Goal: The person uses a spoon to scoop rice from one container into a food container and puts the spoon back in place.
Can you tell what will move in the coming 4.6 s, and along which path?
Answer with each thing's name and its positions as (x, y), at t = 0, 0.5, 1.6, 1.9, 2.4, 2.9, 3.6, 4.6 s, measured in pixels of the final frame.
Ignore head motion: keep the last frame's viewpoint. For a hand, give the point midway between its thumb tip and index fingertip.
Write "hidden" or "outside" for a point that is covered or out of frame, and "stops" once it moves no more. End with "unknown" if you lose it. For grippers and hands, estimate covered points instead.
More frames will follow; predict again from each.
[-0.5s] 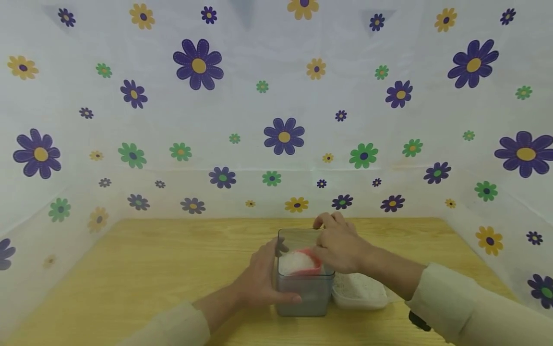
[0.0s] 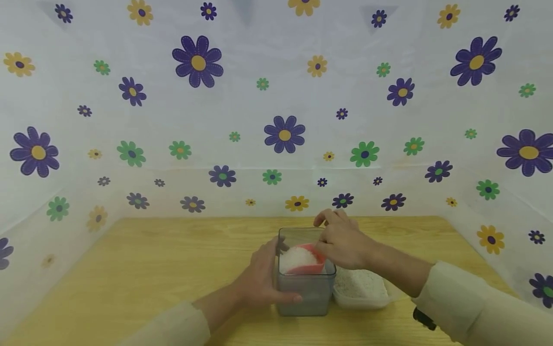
red plastic scoop: (304, 259) (314, 253) (390, 252) (401, 264) (406, 270) (407, 270) (371, 276) (354, 260)
right hand: (307, 247) (317, 241) (380, 241) (393, 255) (399, 259) (400, 255) (366, 255) (357, 248)

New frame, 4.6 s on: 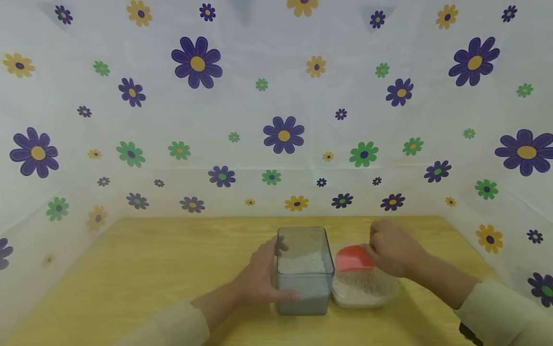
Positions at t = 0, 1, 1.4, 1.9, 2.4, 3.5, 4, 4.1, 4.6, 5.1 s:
red plastic scoop: (353, 259) (348, 272) (355, 236) (312, 232) (314, 266) (301, 280) (300, 271) (299, 268) (302, 260) (303, 258)
right hand: (356, 248) (346, 260) (354, 230) (314, 216) (290, 239) (295, 255) (299, 252) (300, 252) (305, 244) (306, 243)

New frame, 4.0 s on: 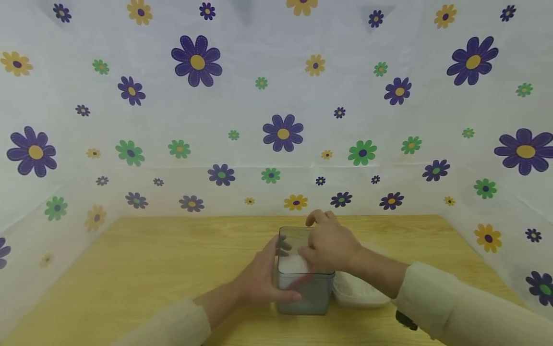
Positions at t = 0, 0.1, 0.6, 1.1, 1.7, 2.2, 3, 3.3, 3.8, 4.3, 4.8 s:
red plastic scoop: (299, 268) (299, 266) (301, 258) (302, 256) (313, 247) (337, 226) (392, 247) (393, 249) (394, 250) (383, 247) (371, 246)
right hand: (299, 250) (300, 249) (304, 242) (305, 241) (318, 235) (338, 215) (391, 235) (391, 238) (388, 235) (373, 226) (375, 241)

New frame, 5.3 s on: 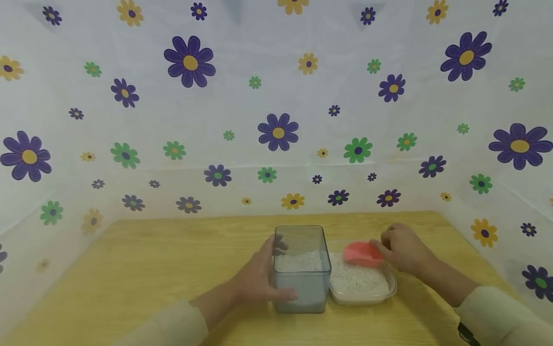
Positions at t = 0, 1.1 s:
red plastic scoop: (363, 255) (353, 226)
right hand: (363, 245) (355, 219)

